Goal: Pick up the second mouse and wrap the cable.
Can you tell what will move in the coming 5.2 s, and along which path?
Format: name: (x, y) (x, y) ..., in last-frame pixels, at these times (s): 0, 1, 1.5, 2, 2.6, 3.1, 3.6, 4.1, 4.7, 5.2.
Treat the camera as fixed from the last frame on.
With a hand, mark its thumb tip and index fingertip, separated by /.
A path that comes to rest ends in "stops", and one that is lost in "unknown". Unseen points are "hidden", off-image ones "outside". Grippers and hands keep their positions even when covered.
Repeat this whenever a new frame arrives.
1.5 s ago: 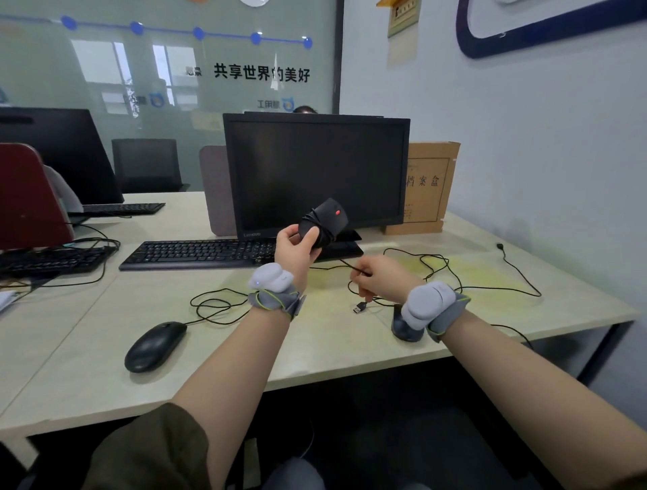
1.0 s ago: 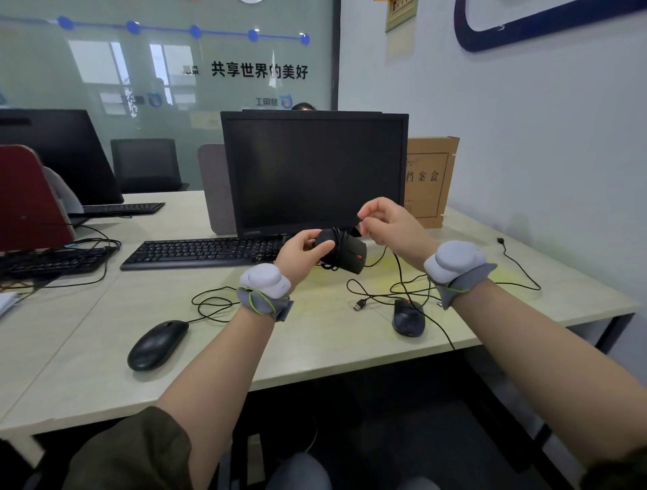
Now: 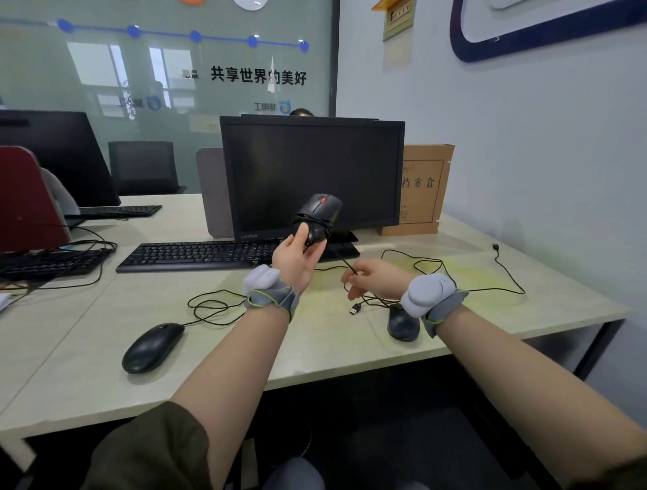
black wired mouse with red scroll wheel: (316, 219) (352, 267) (356, 222) (341, 216) (349, 248) (380, 253) (350, 194) (332, 249) (379, 202) (346, 206)
left hand: (306, 227)/(316, 230) (331, 257)/(339, 257) (328, 232)/(345, 234) (331, 230)/(331, 233) (335, 241)/(331, 231) (345, 247)/(361, 250) (331, 214)/(346, 210) (316, 240)/(312, 231) (343, 215)/(364, 214) (332, 216)/(330, 220)
right hand: (350, 278)/(343, 283) (354, 247)/(358, 244) (372, 247)/(365, 250) (363, 251)/(360, 251) (366, 236)/(364, 235) (378, 220)/(375, 226) (372, 234)/(362, 249) (357, 230)/(352, 237) (387, 236)/(388, 248) (367, 257)/(359, 262)

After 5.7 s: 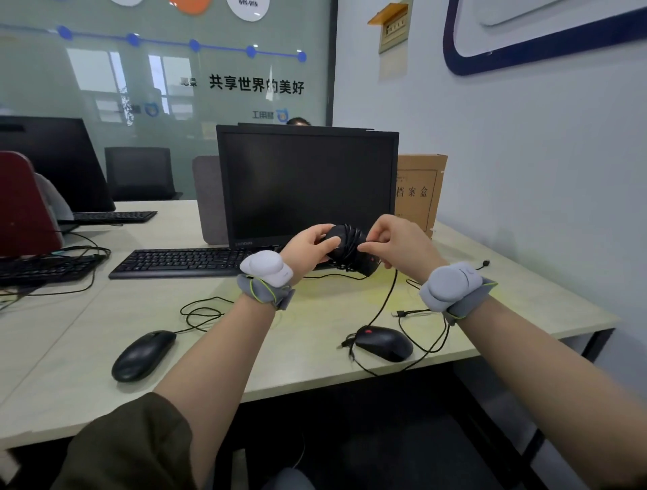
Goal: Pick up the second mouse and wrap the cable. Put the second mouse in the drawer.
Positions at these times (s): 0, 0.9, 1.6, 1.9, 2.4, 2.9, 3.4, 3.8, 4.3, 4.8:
black wired mouse with red scroll wheel: (351, 249) (355, 286) (329, 224) (307, 244) (294, 293) (183, 418) outside outside outside hidden
left hand: (336, 240)/(340, 229) (329, 265)/(345, 270) (305, 238)/(318, 235) (290, 247)/(295, 243) (284, 275)/(292, 271) (193, 372)/(200, 378) (137, 461)/(144, 467) (174, 443)/(169, 445) (174, 433)/(164, 441) (256, 333)/(257, 340)
right hand: (357, 241)/(369, 243) (355, 247)/(363, 245) (341, 255)/(332, 248) (315, 286)/(306, 285) (317, 295)/(309, 293) (215, 394)/(220, 378) (161, 477)/(162, 469) (176, 482)/(186, 473) (172, 472)/(175, 467) (261, 356)/(258, 361)

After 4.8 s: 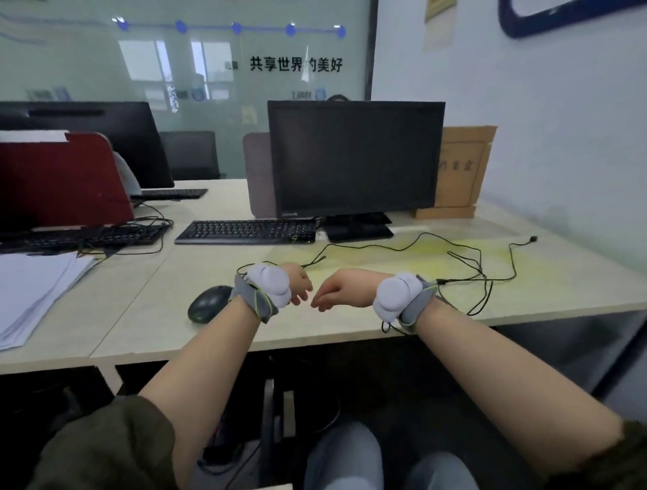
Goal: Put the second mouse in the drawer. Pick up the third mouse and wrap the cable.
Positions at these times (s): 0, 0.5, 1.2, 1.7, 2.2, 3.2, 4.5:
black wired mouse with red scroll wheel: (422, 304) (422, 303) (429, 264) (432, 236) (461, 227) (406, 200) (395, 217)
left hand: (308, 285)/(308, 293) (398, 279)/(399, 279) (406, 262)/(406, 259) (400, 257)/(408, 245) (406, 284)/(415, 295) (394, 216)/(401, 214) (381, 221)/(382, 221)
right hand: (316, 301)/(311, 308) (431, 297)/(440, 287) (421, 274)/(436, 267) (418, 237)/(423, 243) (446, 220)/(457, 231) (405, 250)/(377, 276) (396, 296)/(386, 289)

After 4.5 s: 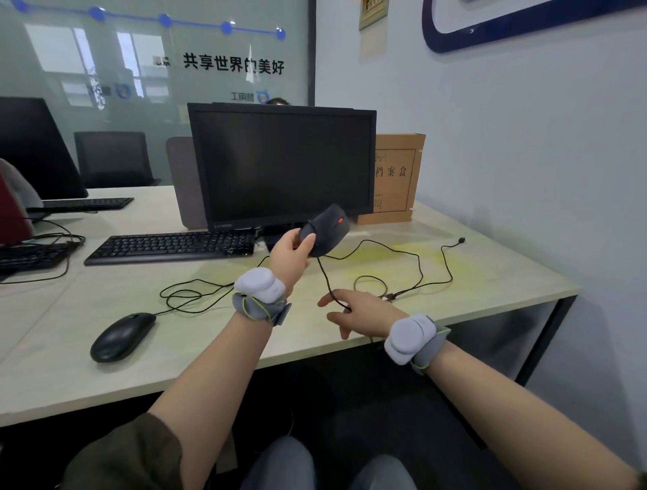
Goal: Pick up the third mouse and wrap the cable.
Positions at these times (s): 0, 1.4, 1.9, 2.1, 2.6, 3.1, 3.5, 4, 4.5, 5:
black wired mouse with red scroll wheel: (325, 230) (332, 235) (340, 285) (360, 306) (348, 213) (276, 235) (327, 286) (390, 301) (326, 236) (350, 308)
left hand: (310, 235)/(312, 234) (313, 242)/(322, 238) (327, 278)/(330, 273) (334, 293)/(348, 289) (317, 226)/(334, 217) (266, 239)/(270, 238) (314, 278)/(317, 275) (354, 288)/(374, 281) (306, 243)/(317, 240) (331, 296)/(336, 297)
right hand: (328, 314)/(319, 306) (345, 315)/(339, 310) (347, 261)/(351, 265) (357, 267)/(374, 271) (357, 245)/(356, 284) (364, 257)/(354, 266) (385, 215)/(369, 226) (396, 243)/(382, 258) (351, 282)/(339, 283) (361, 269)/(357, 288)

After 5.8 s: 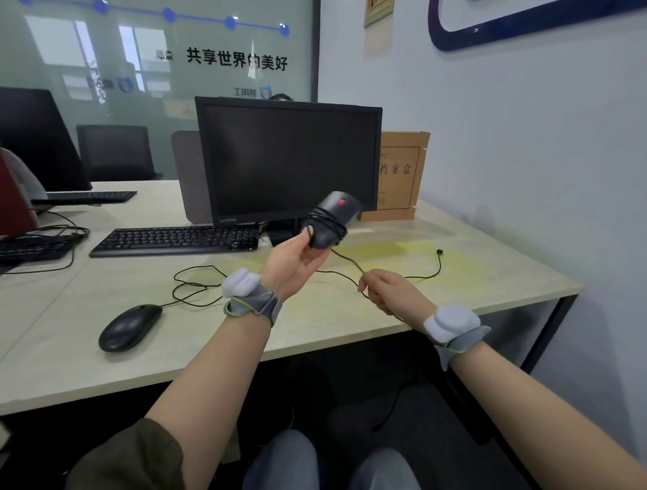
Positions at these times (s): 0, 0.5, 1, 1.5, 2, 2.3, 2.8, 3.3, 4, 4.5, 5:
black wired mouse with red scroll wheel: (332, 219) (335, 260) (368, 300) (386, 284) (327, 245) (356, 268) (394, 285) (363, 235) (356, 251) (345, 239) (376, 280)
left hand: (312, 229)/(324, 230) (321, 259)/(325, 259) (344, 290)/(352, 293) (351, 276)/(372, 274) (311, 251)/(314, 251) (336, 270)/(343, 267) (364, 277)/(381, 274) (337, 244)/(351, 237) (341, 251)/(342, 249) (332, 234)/(335, 236) (344, 269)/(363, 269)
right hand: (364, 272)/(359, 292) (362, 256)/(365, 263) (361, 268)/(369, 258) (375, 276)/(368, 275) (362, 278)/(361, 285) (368, 258)/(369, 269) (386, 264)/(386, 266) (371, 276)/(366, 285) (374, 255)/(376, 263) (365, 234)/(364, 234) (360, 256)/(371, 247)

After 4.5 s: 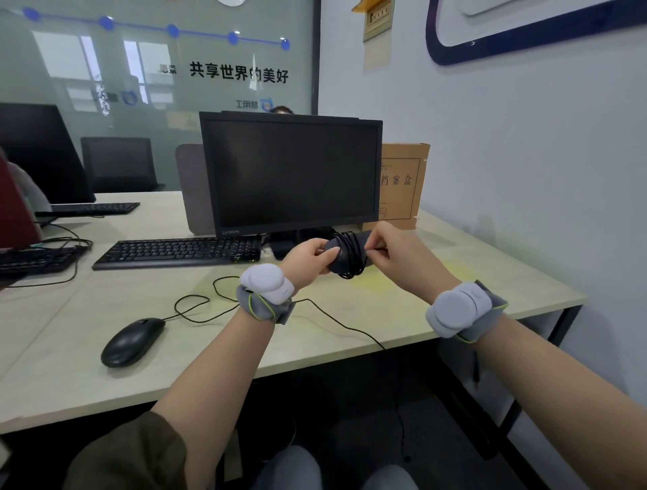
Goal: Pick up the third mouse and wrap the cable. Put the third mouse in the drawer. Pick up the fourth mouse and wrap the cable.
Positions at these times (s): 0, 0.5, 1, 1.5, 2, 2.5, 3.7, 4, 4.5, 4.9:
black wired mouse with red scroll wheel: (349, 254) (380, 295) (363, 235) (333, 263) (301, 333) (188, 388) outside outside hidden hidden
plain black oval wired mouse: (132, 343) (132, 343) (132, 343) (132, 343) (132, 343) (132, 343) (132, 343) (132, 343) (172, 313) (283, 262)
left hand: (336, 248)/(338, 250) (348, 283)/(367, 282) (334, 242)/(348, 238) (315, 263)/(319, 259) (277, 317)/(293, 316) (168, 366)/(175, 375) (83, 481)/outside (95, 395)/(79, 421) (180, 323)/(148, 298) (296, 285)/(260, 244)
right hand: (369, 249)/(368, 249) (364, 270)/(376, 262) (367, 262)/(360, 260) (369, 278)/(359, 284) (310, 307)/(301, 300) (203, 354)/(189, 356) outside (103, 437)/(114, 453) (210, 303)/(217, 316) (281, 274)/(279, 268)

